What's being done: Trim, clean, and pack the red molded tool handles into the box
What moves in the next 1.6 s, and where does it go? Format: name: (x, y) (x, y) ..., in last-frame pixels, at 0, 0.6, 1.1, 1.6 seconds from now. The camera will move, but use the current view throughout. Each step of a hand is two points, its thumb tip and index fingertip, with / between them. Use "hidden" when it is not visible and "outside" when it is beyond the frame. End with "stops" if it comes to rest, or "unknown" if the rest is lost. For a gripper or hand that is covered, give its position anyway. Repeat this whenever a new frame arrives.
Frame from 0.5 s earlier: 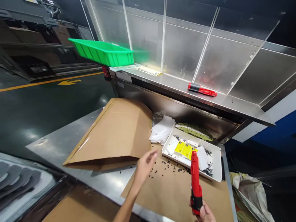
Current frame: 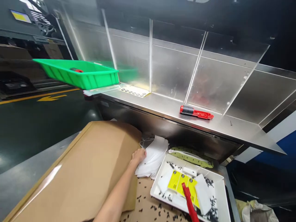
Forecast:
red tool handle with black grip: hidden (197, 199) (210, 221) outside
white protective sleeve: hidden (168, 162) (198, 194) (204, 205)
left hand: (150, 152)/(148, 150) (180, 174)/(177, 178) (198, 197)/(197, 185) outside/(219, 218)

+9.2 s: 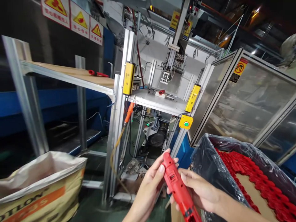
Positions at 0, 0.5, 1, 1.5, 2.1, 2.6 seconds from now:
plain red molded tool handle: (179, 188) (157, 172) (162, 170) (168, 165) (167, 169) (167, 172)
left hand: (164, 163)/(168, 151) (141, 154)/(142, 142) (145, 150)/(148, 143) (148, 170)/(148, 149) (153, 165)/(149, 149) (152, 167)/(148, 150)
right hand: (181, 176)/(174, 181) (172, 196)/(163, 182) (178, 189)/(167, 182) (188, 167)/(186, 156) (194, 175)/(192, 162) (197, 177)/(199, 164)

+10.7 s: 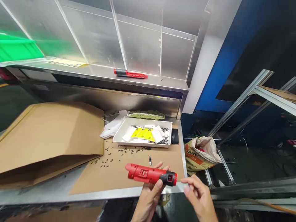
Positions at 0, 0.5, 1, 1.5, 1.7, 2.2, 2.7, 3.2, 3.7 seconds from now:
red tool handle with black grip: (151, 175) (124, 168) (115, 159) (124, 161) (117, 155) (120, 147) (126, 145) (119, 138) (109, 135)
left hand: (160, 179)/(160, 165) (136, 171)/(140, 163) (127, 161)/(131, 155) (133, 160)/(133, 154) (132, 153)/(133, 148) (126, 149)/(129, 144) (126, 145)/(136, 142) (129, 140)/(132, 134) (107, 133)/(116, 131)
right hand: (185, 184)/(181, 182) (143, 167)/(146, 175) (133, 156)/(137, 163) unknown

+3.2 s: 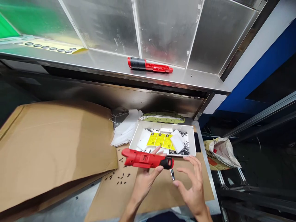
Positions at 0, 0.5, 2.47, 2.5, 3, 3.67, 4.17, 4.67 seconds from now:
red tool handle with black grip: (148, 160) (132, 154) (172, 182) (173, 182) (174, 181) stops
metal nail clipper: (172, 175) (172, 171) (184, 206) (183, 207) (183, 209) stops
left hand: (163, 165)/(160, 150) (131, 154)/(139, 147) (164, 172)/(175, 167) (164, 172)/(175, 167) (166, 173)/(177, 169) (165, 172)/(177, 167) (168, 174)/(177, 167) (166, 172)/(177, 166)
right hand: (176, 177)/(177, 172) (173, 173)/(171, 173) outside/(193, 214) outside/(193, 213) (181, 216)/(191, 214) (180, 220)/(191, 214) (181, 215)/outside (182, 217)/(193, 210)

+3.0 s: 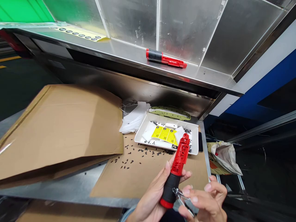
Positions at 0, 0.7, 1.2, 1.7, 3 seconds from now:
metal nail clipper: (183, 197) (185, 197) (183, 199) (184, 197) (192, 197)
right hand: (181, 202)/(191, 202) (180, 205)/(191, 201) (181, 202)/(189, 209) (182, 203)/(194, 199) (188, 201)/(197, 203)

